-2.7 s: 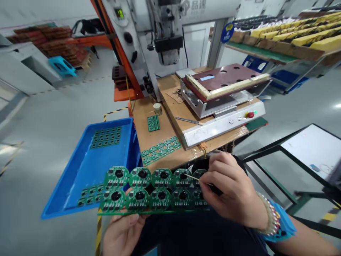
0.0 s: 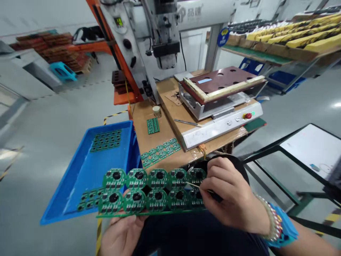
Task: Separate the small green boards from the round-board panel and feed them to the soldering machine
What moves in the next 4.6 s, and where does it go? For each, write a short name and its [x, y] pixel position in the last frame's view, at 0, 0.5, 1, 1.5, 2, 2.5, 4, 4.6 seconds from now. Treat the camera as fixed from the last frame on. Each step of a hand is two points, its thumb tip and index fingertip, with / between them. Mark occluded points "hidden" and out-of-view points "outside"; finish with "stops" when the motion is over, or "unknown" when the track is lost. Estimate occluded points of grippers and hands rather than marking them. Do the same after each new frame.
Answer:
green panel of round circuit boards: [158, 189] [167, 191] [168, 192] [168, 192] [168, 193] [169, 195] [166, 184] [165, 184]
thin wooden toothpick: [195, 186] [181, 183] [178, 183] [181, 184] [182, 183] [178, 187] [180, 190] [173, 194]
left hand: [134, 214]/[124, 192] [143, 215]/[133, 192] [144, 218]/[137, 193] [144, 219]/[136, 193] [143, 219]/[136, 193] [145, 221]/[135, 194] [148, 205]/[140, 189] [147, 211]/[140, 188]
right hand: [204, 187]/[201, 193] [192, 185]/[188, 189] [188, 184]/[186, 188] [189, 186]/[187, 191] [192, 186]/[190, 191] [187, 188]/[184, 194] [190, 190]/[188, 197] [182, 196]/[182, 202]

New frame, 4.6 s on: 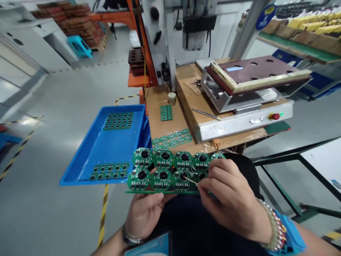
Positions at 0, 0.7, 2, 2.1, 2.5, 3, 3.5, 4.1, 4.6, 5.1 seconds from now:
thin wooden toothpick: [192, 181] [194, 185] [198, 182] [197, 182] [194, 186] [194, 183] [193, 186] [193, 186] [195, 188] [197, 183]
left hand: [162, 192]/[157, 170] [162, 192]/[155, 173] [161, 192]/[155, 175] [161, 193]/[154, 174] [162, 193]/[156, 173] [162, 194]/[156, 173] [162, 194]/[155, 172] [162, 194]/[155, 172] [161, 195]/[152, 173] [161, 196]/[151, 174]

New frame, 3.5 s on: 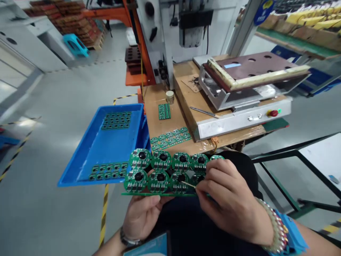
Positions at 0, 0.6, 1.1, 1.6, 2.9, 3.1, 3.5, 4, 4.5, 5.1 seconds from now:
thin wooden toothpick: [190, 185] [190, 185] [192, 187] [194, 182] [193, 188] [182, 184] [175, 183] [173, 186] [172, 186] [176, 186]
left hand: [159, 193]/[152, 172] [159, 193]/[152, 171] [158, 194]/[149, 173] [158, 196]/[147, 174] [160, 194]/[156, 176] [163, 195]/[157, 173] [163, 196]/[158, 171] [163, 197]/[159, 171] [165, 198]/[160, 174] [162, 200]/[156, 174]
right hand: [200, 187]/[198, 193] [200, 187]/[199, 193] [200, 188]/[199, 194] [204, 186]/[202, 190] [202, 191]/[199, 197] [193, 188]/[190, 193] [187, 185]/[183, 191] [184, 188]/[180, 194] [184, 189]/[181, 195] [188, 189]/[184, 195]

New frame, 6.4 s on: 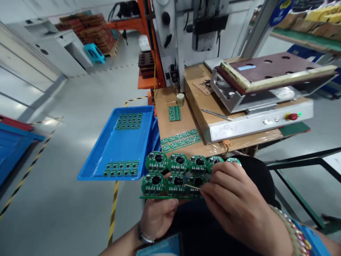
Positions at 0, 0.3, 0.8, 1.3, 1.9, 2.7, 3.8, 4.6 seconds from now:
thin wooden toothpick: [193, 187] [192, 185] [189, 185] [191, 185] [189, 185] [191, 188] [193, 191] [194, 171]
left hand: [176, 201]/[172, 179] [177, 200]/[173, 177] [178, 200]/[173, 171] [177, 200]/[172, 172] [179, 201]/[174, 175] [177, 202]/[173, 175] [176, 200]/[172, 174] [178, 206]/[170, 178]
right hand: [206, 189]/[201, 194] [204, 188]/[200, 193] [202, 189]/[196, 193] [204, 187]/[200, 193] [202, 189]/[198, 193] [203, 191]/[199, 198] [206, 195]/[201, 201] [207, 174]/[202, 178]

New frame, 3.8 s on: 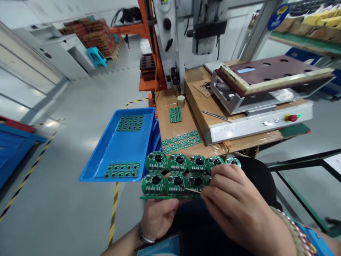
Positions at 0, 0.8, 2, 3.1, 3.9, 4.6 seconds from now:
green panel of round circuit boards: [197, 176] [200, 181] [200, 184] hidden [199, 183] [200, 184]
thin wooden toothpick: [194, 191] [195, 171] [200, 168] [197, 169] [197, 172] [196, 169]
left hand: [177, 199]/[173, 174] [179, 206]/[171, 178] [177, 207]/[167, 180] unknown
right hand: [207, 194]/[202, 201] [208, 174]/[203, 178] [213, 171]/[208, 176] [209, 172]/[207, 178] stops

